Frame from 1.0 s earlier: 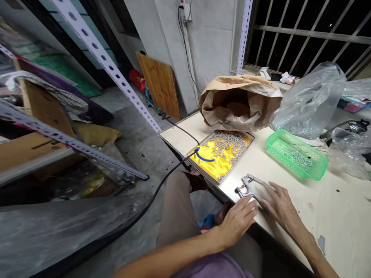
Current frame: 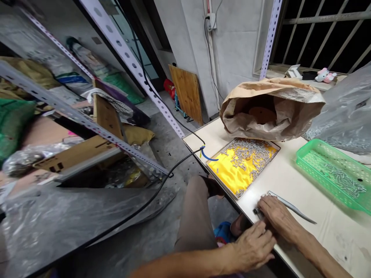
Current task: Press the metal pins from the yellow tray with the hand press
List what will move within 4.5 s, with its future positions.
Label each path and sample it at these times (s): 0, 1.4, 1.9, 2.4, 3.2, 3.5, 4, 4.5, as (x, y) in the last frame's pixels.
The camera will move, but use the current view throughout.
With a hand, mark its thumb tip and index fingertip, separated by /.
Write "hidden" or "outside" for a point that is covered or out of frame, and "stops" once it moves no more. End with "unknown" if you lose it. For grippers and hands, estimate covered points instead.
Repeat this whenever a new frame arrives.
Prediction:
silver hand press pliers: (272, 204) (276, 212) (274, 215) (275, 214) (275, 214) (274, 215) (274, 215) (271, 217)
left hand: (275, 261)/(275, 239) (250, 176)/(245, 179) (245, 175)/(246, 177) (264, 212)/(263, 211) (263, 210)/(262, 213) (263, 213)/(259, 216) (261, 216)/(259, 218) (260, 225)/(258, 225)
right hand: (263, 212)/(257, 210) (284, 230)/(279, 218) (285, 229)/(279, 225) (287, 230)/(281, 227) (291, 234)/(286, 235) (291, 232)/(287, 237) (294, 234)/(287, 237) (284, 233)/(286, 219)

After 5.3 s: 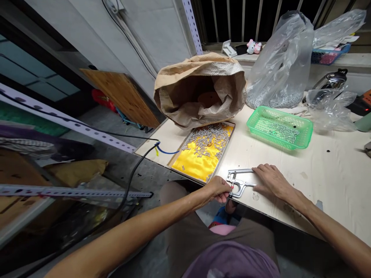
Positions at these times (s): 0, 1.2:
silver hand press pliers: (241, 182) (250, 180)
left hand: (233, 188)/(228, 194) (252, 185)/(250, 180)
right hand: (254, 185)/(252, 171) (253, 181)/(254, 183)

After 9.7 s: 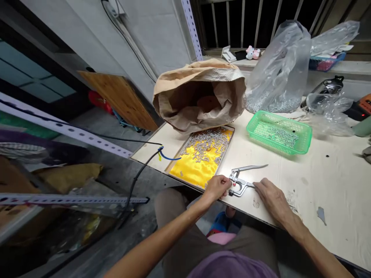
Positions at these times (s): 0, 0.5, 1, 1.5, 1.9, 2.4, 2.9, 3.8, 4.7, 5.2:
silver hand press pliers: (242, 181) (242, 180) (241, 180) (241, 182) (242, 187) (242, 188) (244, 191) (247, 186) (240, 179) (242, 178)
small metal pin: (233, 182) (233, 185) (233, 185) (233, 187) (233, 192) (234, 193) (235, 195) hidden hidden hidden
left hand: (229, 183)/(230, 185) (234, 186)/(230, 188) (236, 187)/(231, 189) (235, 193)/(231, 193) (232, 200)/(231, 200) (236, 200)/(232, 200) (237, 198)/(233, 199) (246, 189)/(244, 183) (229, 183)/(228, 185) (225, 186)/(225, 189)
right hand: (258, 187)/(253, 188) (260, 189)/(256, 191) (263, 189)/(254, 186) (262, 188)/(254, 189) (260, 179)/(250, 173) (255, 168)/(254, 171) (253, 199)/(253, 178) (252, 188)/(252, 186) (251, 183)/(246, 181) (253, 182)/(250, 184)

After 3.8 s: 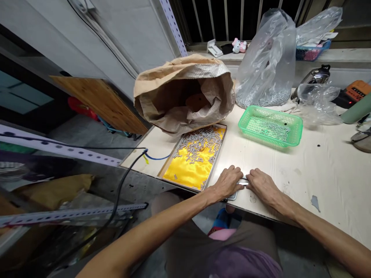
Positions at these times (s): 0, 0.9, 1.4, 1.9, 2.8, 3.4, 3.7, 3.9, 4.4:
silver hand press pliers: (243, 183) (236, 176) (237, 175) (236, 172) (236, 171) (235, 172) (239, 176) (243, 181) (243, 180)
small metal pin: hidden hidden hidden hidden hidden (220, 167) (229, 178) (232, 183) (235, 187)
left hand: (242, 186)/(240, 180) (225, 181)/(224, 183) (220, 185)/(220, 189) (216, 130)/(219, 133) (204, 146)/(207, 147) (217, 167)/(219, 165) (227, 179)/(227, 181) (230, 184)/(230, 187) (237, 189)/(234, 195)
right hand: (248, 184)/(248, 182) (246, 179)/(242, 177) (249, 179)/(245, 180) (248, 177)/(243, 176) (245, 179)/(243, 174) (244, 178)/(241, 172) (250, 179)/(245, 175) (257, 182)/(249, 178) (258, 184)/(250, 180)

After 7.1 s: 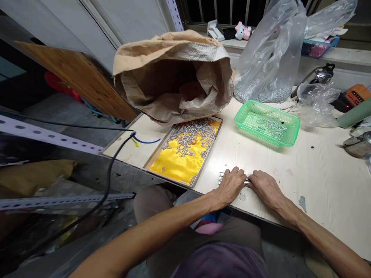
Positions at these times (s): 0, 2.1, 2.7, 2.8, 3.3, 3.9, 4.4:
silver hand press pliers: (246, 180) (226, 175) (230, 176) (230, 176) (232, 173) stops
small metal pin: hidden hidden hidden hidden (174, 159) (170, 163) (219, 171)
left hand: (244, 184)/(243, 182) (200, 177)/(202, 174) (183, 155)/(186, 158) (181, 155)/(184, 157) (179, 160)/(181, 160) (171, 164)/(173, 163) (217, 174)/(217, 172)
right hand: (250, 182)/(252, 186) (222, 154)/(219, 157) (241, 169)/(240, 165) (238, 179)/(236, 177) (165, 158)/(178, 158) (185, 154)/(183, 155) (243, 186)/(240, 185)

